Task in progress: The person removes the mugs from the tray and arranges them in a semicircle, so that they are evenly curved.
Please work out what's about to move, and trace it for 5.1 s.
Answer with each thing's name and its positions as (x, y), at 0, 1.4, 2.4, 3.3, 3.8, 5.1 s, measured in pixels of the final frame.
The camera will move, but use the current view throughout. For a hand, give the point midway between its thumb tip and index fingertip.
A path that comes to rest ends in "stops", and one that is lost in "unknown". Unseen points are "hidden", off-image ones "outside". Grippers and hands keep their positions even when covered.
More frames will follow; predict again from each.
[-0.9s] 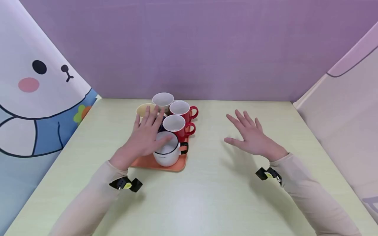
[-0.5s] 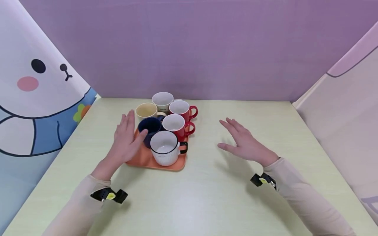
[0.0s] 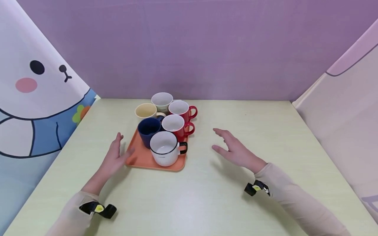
white mug with black rim and handle: (165, 148) (165, 148) (165, 148) (176, 126) (194, 108) (223, 95)
left hand: (124, 140) (127, 152) stops
right hand: (212, 138) (180, 147) (181, 146) (196, 126) (214, 110) (233, 103)

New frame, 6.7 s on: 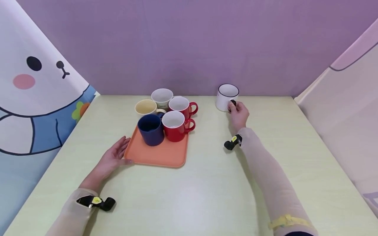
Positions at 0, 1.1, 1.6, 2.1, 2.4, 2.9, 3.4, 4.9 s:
red mug with white inside: (174, 126) (174, 126) (174, 126) (174, 126) (174, 126) (174, 126) (174, 126) (184, 118)
right hand: (229, 103) (237, 103) (220, 109) (201, 121) (194, 124) (187, 123) (187, 124) (199, 119)

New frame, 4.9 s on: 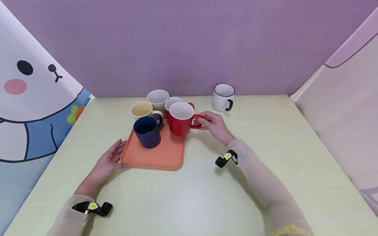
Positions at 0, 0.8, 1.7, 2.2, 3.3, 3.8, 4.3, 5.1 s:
red mug with white inside: (181, 119) (202, 102) (233, 89) (249, 87) (249, 102) (244, 105) stops
right hand: (195, 119) (217, 105) (246, 96) (260, 94) (257, 109) (250, 112) (247, 112) (245, 112)

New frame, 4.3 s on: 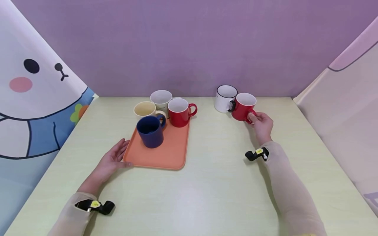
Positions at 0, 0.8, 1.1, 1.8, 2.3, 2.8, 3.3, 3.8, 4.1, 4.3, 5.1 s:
right hand: (249, 113) (248, 113) (250, 113) (252, 102) (231, 102) (208, 106) (195, 109) stops

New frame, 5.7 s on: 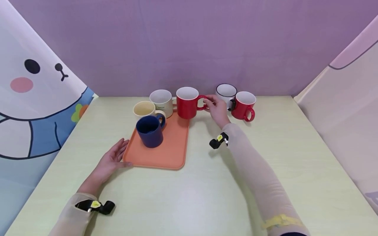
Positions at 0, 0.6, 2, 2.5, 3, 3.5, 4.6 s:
red mug with white inside: (187, 103) (203, 92) (255, 83) (272, 88) (277, 101) (271, 112) (260, 118)
right hand: (203, 98) (221, 90) (274, 85) (292, 91) (296, 106) (288, 117) (271, 127)

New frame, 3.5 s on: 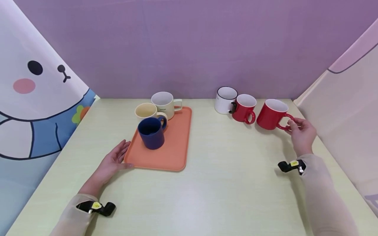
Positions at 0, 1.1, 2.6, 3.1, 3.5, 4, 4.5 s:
red mug with white inside: (272, 114) (261, 120) stops
right hand: (289, 120) (272, 129) (262, 129) (240, 123) (216, 121) (189, 122) (171, 120)

